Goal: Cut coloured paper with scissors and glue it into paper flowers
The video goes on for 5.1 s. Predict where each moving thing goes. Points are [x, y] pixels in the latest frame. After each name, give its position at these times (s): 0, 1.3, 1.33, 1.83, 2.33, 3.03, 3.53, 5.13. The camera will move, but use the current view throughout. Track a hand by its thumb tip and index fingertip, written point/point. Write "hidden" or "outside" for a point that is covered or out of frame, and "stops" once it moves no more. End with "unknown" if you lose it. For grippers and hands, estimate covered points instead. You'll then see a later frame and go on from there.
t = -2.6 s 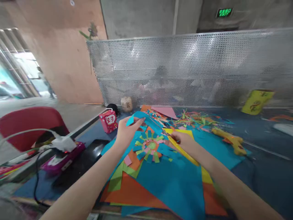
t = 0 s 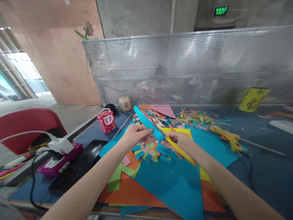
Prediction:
yellow-handled scissors: [169, 140] [169, 140] [169, 140] [169, 141] [178, 128] [166, 132] [180, 121] [172, 131]
long blue paper strip: [149, 123] [150, 124] [150, 124] [153, 128] [154, 132] [141, 121] [142, 119] [147, 122]
left hand: [155, 130]/[151, 135] [160, 139]/[156, 143] [160, 139]/[156, 143] [163, 146]/[159, 149] [158, 134]/[152, 139] [143, 123]/[140, 127] [142, 125]/[142, 126] [143, 119]/[143, 124]
right hand: [160, 143]/[165, 146] [156, 142]/[161, 146] [156, 142]/[161, 146] [157, 142]/[163, 145] [169, 124]/[172, 133] [166, 135]/[168, 130] [179, 120]/[180, 117] [161, 137]/[169, 135]

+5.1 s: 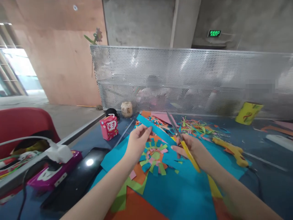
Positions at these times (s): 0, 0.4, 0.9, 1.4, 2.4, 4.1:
yellow-handled scissors: [183, 142] [184, 143] [183, 150] [181, 150] [182, 151] hidden
long blue paper strip: [157, 130] [152, 125] [151, 126] [149, 125] [143, 121] [155, 131]
left hand: [153, 127]/[152, 132] [148, 122]/[143, 121] [145, 120]/[139, 120] [143, 119]/[138, 119] [137, 116]/[132, 116] [151, 125]/[145, 127]
right hand: [171, 147]/[179, 146] [173, 146]/[180, 147] [175, 155]/[178, 156] [172, 155]/[179, 157] [174, 153]/[180, 158] unknown

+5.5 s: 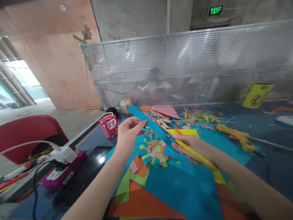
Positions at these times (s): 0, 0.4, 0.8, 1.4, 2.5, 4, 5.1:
long blue paper strip: [150, 123] [150, 123] [153, 123] [154, 125] [159, 130] [166, 136] [186, 170]
left hand: [147, 121]/[143, 122] [149, 121]/[145, 120] [152, 123]/[145, 119] [155, 125]/[147, 121] [160, 131]/[152, 125] [168, 143]/[158, 126] [184, 154]/[176, 147]

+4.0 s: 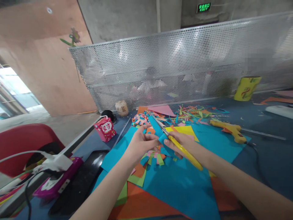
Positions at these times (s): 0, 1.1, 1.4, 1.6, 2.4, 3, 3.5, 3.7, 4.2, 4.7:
yellow-handled scissors: [173, 140] [170, 138] [170, 138] [166, 139] [171, 135] [175, 132] [175, 132] [176, 131] [179, 132] [179, 136]
long blue paper strip: [160, 136] [181, 167] [177, 169] [179, 170] [149, 128] [144, 122] [149, 125] [149, 125] [131, 118] [130, 118]
left hand: [162, 142]/[153, 126] [178, 152]/[171, 146] [178, 158]/[172, 153] [178, 155]/[173, 151] [150, 127]/[145, 129] [145, 122]/[145, 126] [145, 123]/[145, 129] [154, 129]/[152, 132] [136, 119]/[134, 123] [133, 118]/[131, 122]

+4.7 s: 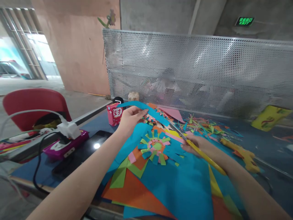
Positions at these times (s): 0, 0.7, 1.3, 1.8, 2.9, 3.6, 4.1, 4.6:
long blue paper strip: [146, 108] [146, 107] [152, 112] [149, 109] [160, 118] stops
left hand: [149, 110]/[145, 113] [149, 111]/[146, 114] [152, 112]/[148, 115] [154, 113]/[151, 116] [157, 116]/[153, 120] [159, 117]/[155, 121] [163, 120]/[158, 115] [165, 121]/[159, 113]
right hand: [180, 149]/[187, 148] [178, 149]/[191, 150] [177, 149]/[191, 151] [177, 147]/[190, 150] [175, 145]/[187, 150] [173, 146]/[185, 150] [173, 145]/[182, 150] [173, 147]/[177, 150]

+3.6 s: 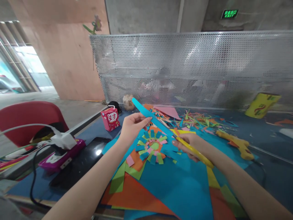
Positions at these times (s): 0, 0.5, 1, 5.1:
long blue paper strip: [152, 118] [153, 118] [153, 119] [161, 127]
left hand: [152, 118]/[148, 123] [155, 121]/[151, 117] [157, 122]/[152, 114] [167, 135]/[161, 119]
right hand: [169, 145]/[180, 147] [169, 144]/[178, 147] [169, 146]/[173, 148] [165, 146]/[167, 146]

